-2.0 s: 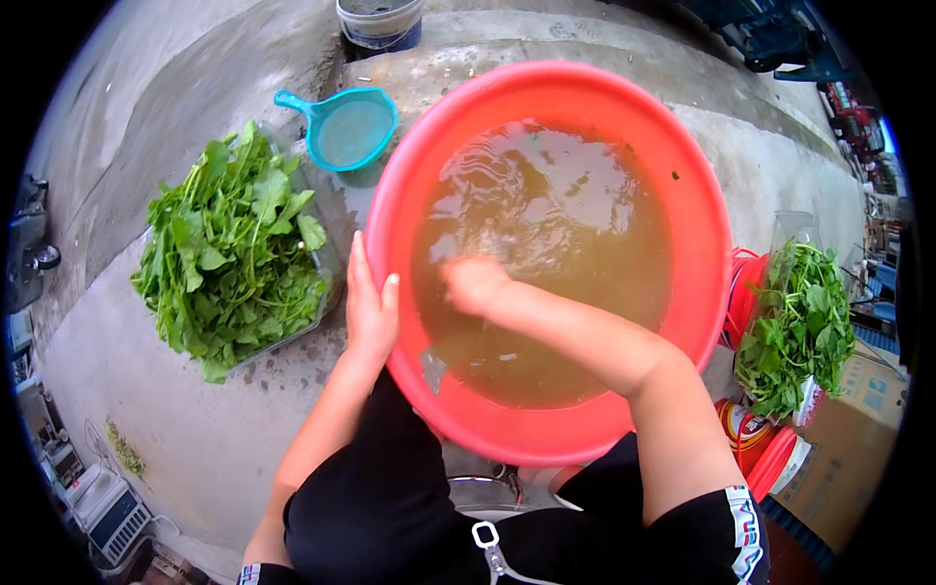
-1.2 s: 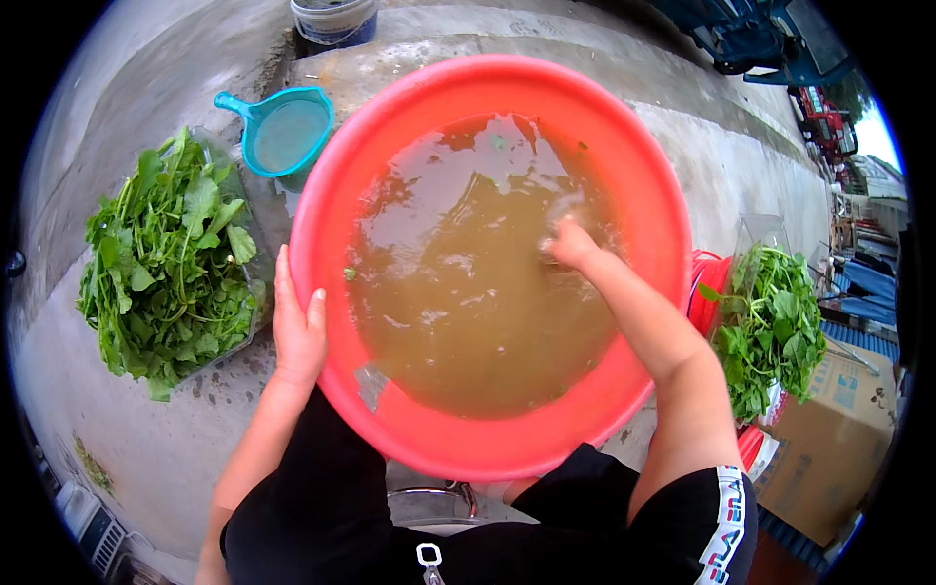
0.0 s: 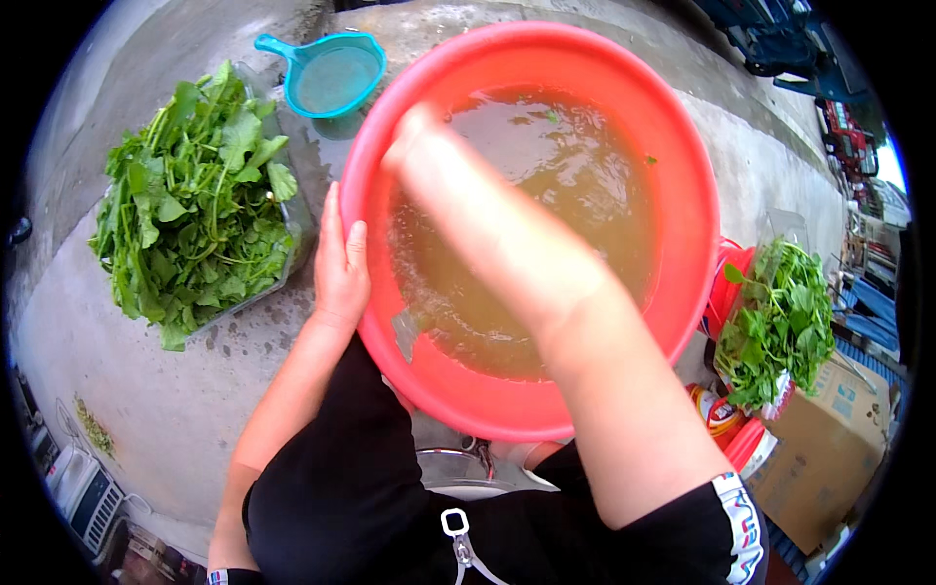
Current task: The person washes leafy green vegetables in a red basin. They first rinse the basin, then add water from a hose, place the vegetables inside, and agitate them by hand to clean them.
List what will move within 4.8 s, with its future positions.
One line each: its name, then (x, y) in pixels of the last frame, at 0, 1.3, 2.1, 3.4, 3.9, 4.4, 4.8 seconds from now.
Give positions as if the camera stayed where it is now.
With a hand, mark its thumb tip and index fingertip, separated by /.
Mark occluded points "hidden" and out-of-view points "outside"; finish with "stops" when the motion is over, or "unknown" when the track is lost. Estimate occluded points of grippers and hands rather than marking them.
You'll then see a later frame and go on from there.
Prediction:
large red plastic basin: (529, 234) (529, 234) (542, 234) (545, 253) (563, 253) (589, 267) (567, 243)
left hand: (362, 224)/(335, 186) (362, 226)/(337, 187) (355, 265)/(373, 277) (306, 172)/(337, 171) (293, 121)/(327, 126) (301, 110)/(332, 113) (306, 179)/(335, 176)
right hand: (432, 102)/(400, 110) (547, 256)/(575, 239) (641, 359)/(642, 354) (676, 380)/(662, 370) (717, 382)/(707, 372) (744, 371)/(733, 361) (689, 383)/(680, 370)

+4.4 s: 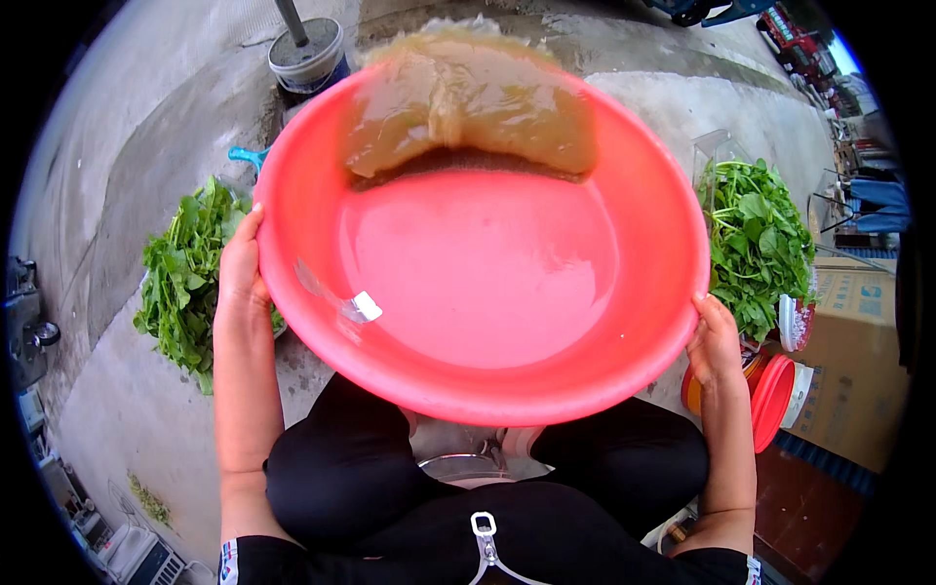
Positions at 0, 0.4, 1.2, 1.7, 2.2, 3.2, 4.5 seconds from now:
large red plastic basin: (481, 249) (477, 239) (495, 147) (502, 195) (497, 186) (526, 163) (541, 110)
left hand: (260, 206)/(283, 202) (278, 250)/(298, 244) (244, 80)/(248, 83) (277, 185)/(294, 176) (271, 184)/(284, 174) (306, 73)/(305, 84) (330, 162)/(331, 171)
right hand: (701, 292)/(685, 288) (658, 327)/(646, 319) (754, 93)/(739, 87) (738, 220)/(720, 210) (734, 152)/(716, 146) (740, 176)/(722, 165) outside

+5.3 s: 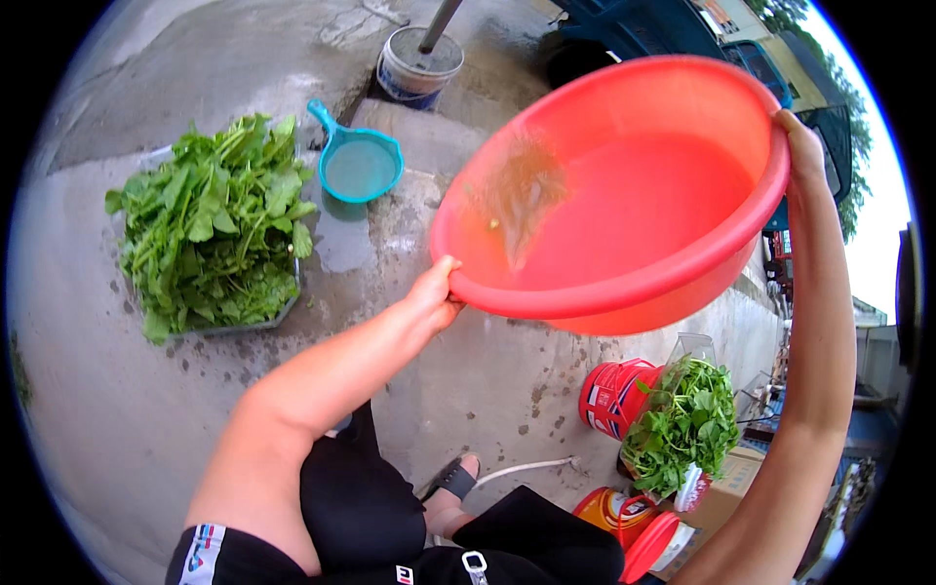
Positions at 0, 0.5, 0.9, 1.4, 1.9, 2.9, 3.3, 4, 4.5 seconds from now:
large red plastic basin: (614, 197) (601, 149) (593, 145) (584, 143) (579, 143) (566, 107) (473, 76) (569, 141) (563, 163)
left hand: (459, 259)/(465, 259) (471, 259)/(488, 264) (471, 264)/(489, 268) (471, 268)/(491, 276) (471, 270)/(493, 279) (465, 267)/(488, 277) (433, 274)/(458, 284) (449, 271)/(472, 280) (461, 275)/(479, 283)
right hand: (772, 111)/(764, 115) outside outside outside outside outside outside (397, 3)/outside outside

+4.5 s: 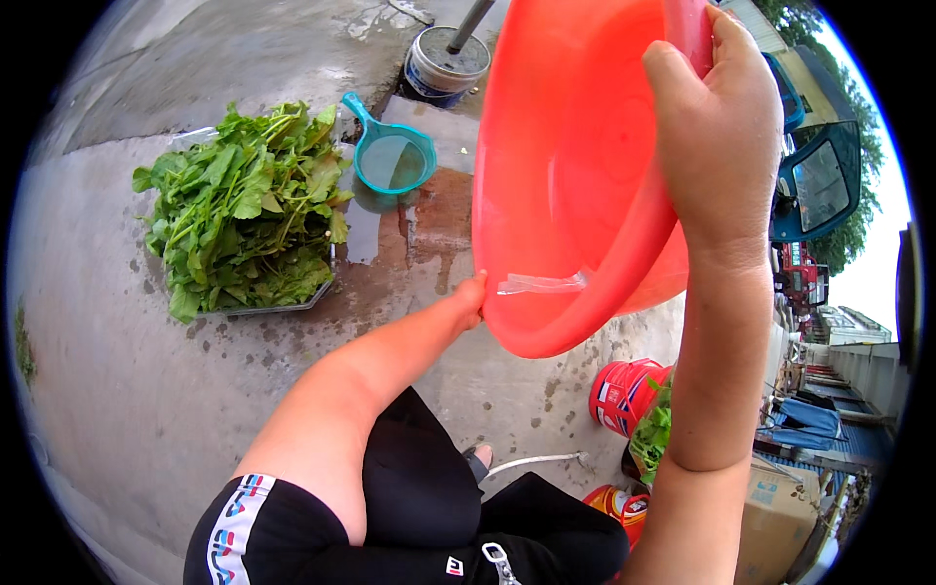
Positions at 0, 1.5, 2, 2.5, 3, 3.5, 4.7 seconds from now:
large red plastic basin: (588, 168) (557, 270) (544, 327) (547, 347) stops
white water hose with nozzle: (532, 459) (532, 459) (532, 459) (525, 444) (547, 464) (625, 518) (570, 433)
left hand: (485, 269)/(501, 278) (427, 257)/(416, 244) (383, 335)/(383, 321) (337, 354)/(342, 352) (303, 368)/(312, 368) (299, 322)/(312, 324) (597, 362)/(585, 365)
right hand: (667, 43)/(676, 10) (615, 381)/(618, 377) (535, 442)/(534, 436) (468, 451)/(465, 456) (510, 478)/(504, 481) (622, 555)/(624, 544) (598, 530)/(600, 526)

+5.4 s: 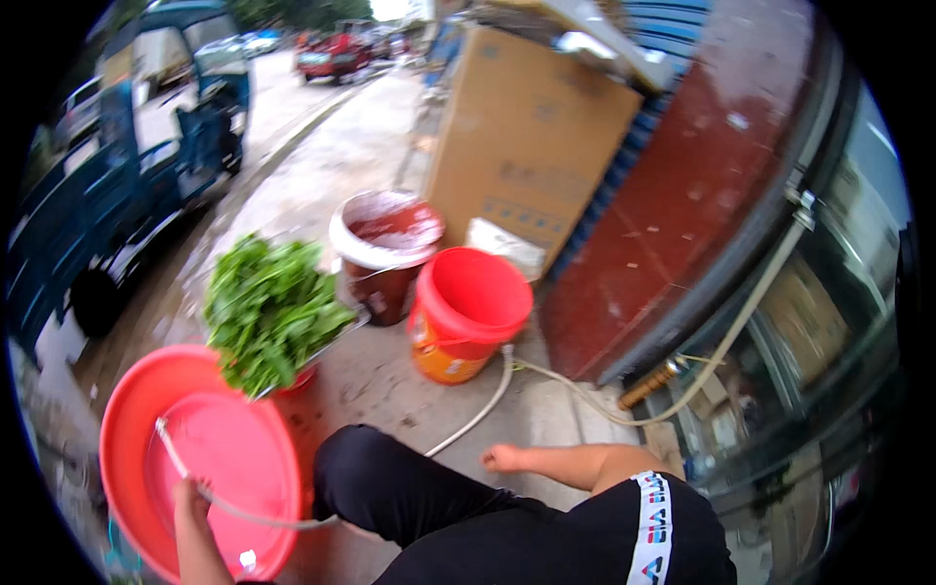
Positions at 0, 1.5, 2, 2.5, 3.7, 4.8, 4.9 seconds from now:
white water hose with nozzle: (219, 502) (259, 534) (285, 543) (278, 506) (173, 497) (155, 489) (144, 481)
left hand: (188, 472)/(193, 473) (237, 505)/(237, 504) (236, 517)/(238, 518) (232, 513)/(238, 508) (261, 445)/(258, 442) (239, 545)/(232, 559) (239, 547)/(231, 561)

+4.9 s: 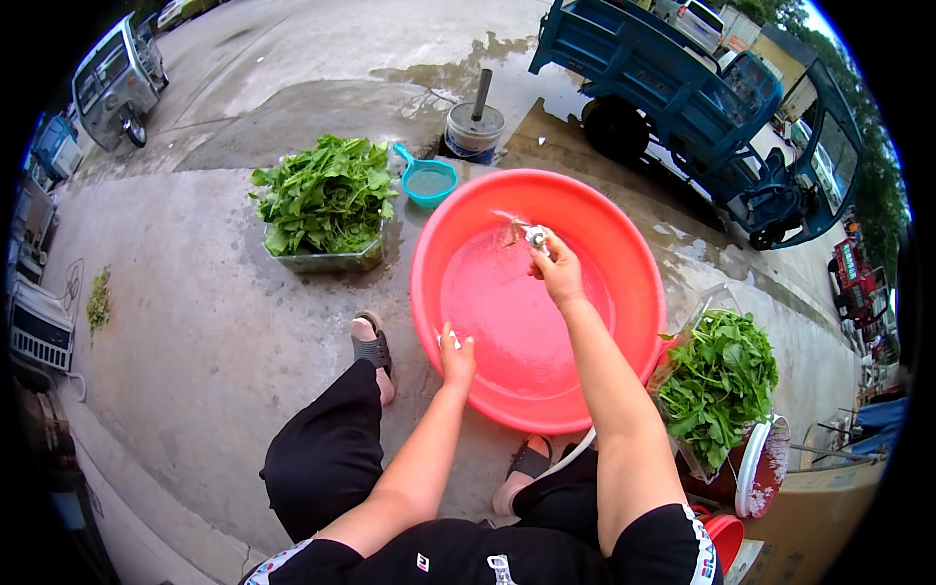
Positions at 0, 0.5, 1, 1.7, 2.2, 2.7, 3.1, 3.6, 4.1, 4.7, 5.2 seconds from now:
large red plastic basin: (537, 301) (537, 301) (536, 303) (536, 300) (542, 299) (542, 296) (537, 296) (540, 298) (539, 271) (547, 221) (613, 181)
white water hose with nozzle: (538, 241) (567, 313) (580, 303) (595, 303) (554, 325) (520, 332) (543, 359) (563, 385) (599, 345) (609, 313) (570, 282)
left hand: (472, 339)/(451, 323) (456, 337)/(432, 310) (438, 338)/(404, 318) (436, 341)/(420, 332) (428, 318)/(438, 309) (428, 272)/(427, 261) (440, 320)/(406, 301) (509, 397)/(484, 393) (476, 326)/(466, 321) (530, 191)/(523, 180) (663, 209)/(655, 190)
right hand: (535, 253)/(539, 229) (492, 275)/(501, 251) (518, 247)/(529, 229) (588, 306)/(601, 299) (476, 287)/(485, 266) (435, 321)/(435, 301) (463, 359)/(461, 341) (563, 386)/(571, 381) (596, 351)/(605, 346) (602, 317)/(615, 307) (567, 283)/(571, 279)

